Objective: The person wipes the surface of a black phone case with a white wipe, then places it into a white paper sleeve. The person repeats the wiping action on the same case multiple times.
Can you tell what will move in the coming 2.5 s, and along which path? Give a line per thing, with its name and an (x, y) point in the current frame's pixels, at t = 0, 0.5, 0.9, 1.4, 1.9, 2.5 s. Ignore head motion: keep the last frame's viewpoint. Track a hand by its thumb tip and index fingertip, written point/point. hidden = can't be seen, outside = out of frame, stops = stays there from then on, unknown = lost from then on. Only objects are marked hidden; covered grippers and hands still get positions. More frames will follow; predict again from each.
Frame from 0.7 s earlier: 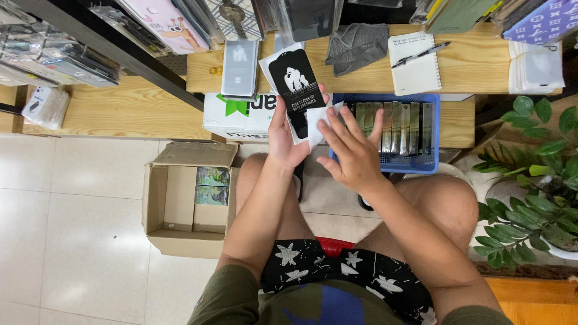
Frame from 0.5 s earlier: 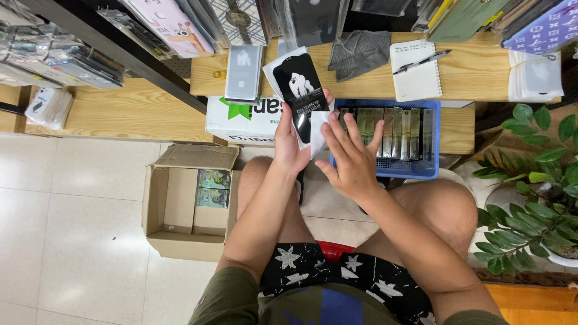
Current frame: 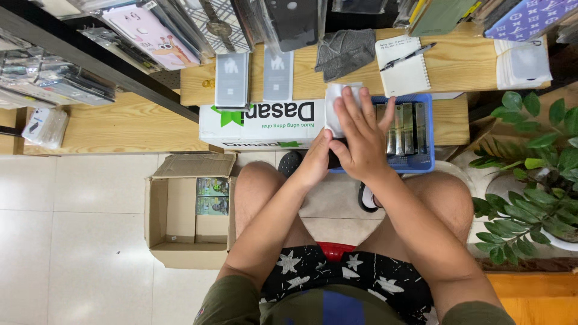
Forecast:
black phone case with white print: (336, 126) (328, 119) (308, 111) (295, 106) (303, 103) (333, 122)
white wipe: (342, 107) (341, 109) (322, 123) (313, 134) (304, 144) (329, 118)
left hand: (327, 127)/(343, 114) (315, 119)/(338, 111) (290, 111)/(318, 103) (277, 107)/(320, 100) (282, 110)/(324, 102) (317, 115)/(336, 108)
right hand: (327, 143)/(335, 99) (339, 134)/(346, 95) (320, 146)/(326, 112) (317, 155)/(317, 125) (297, 176)/(296, 137) (319, 155)/(321, 109)

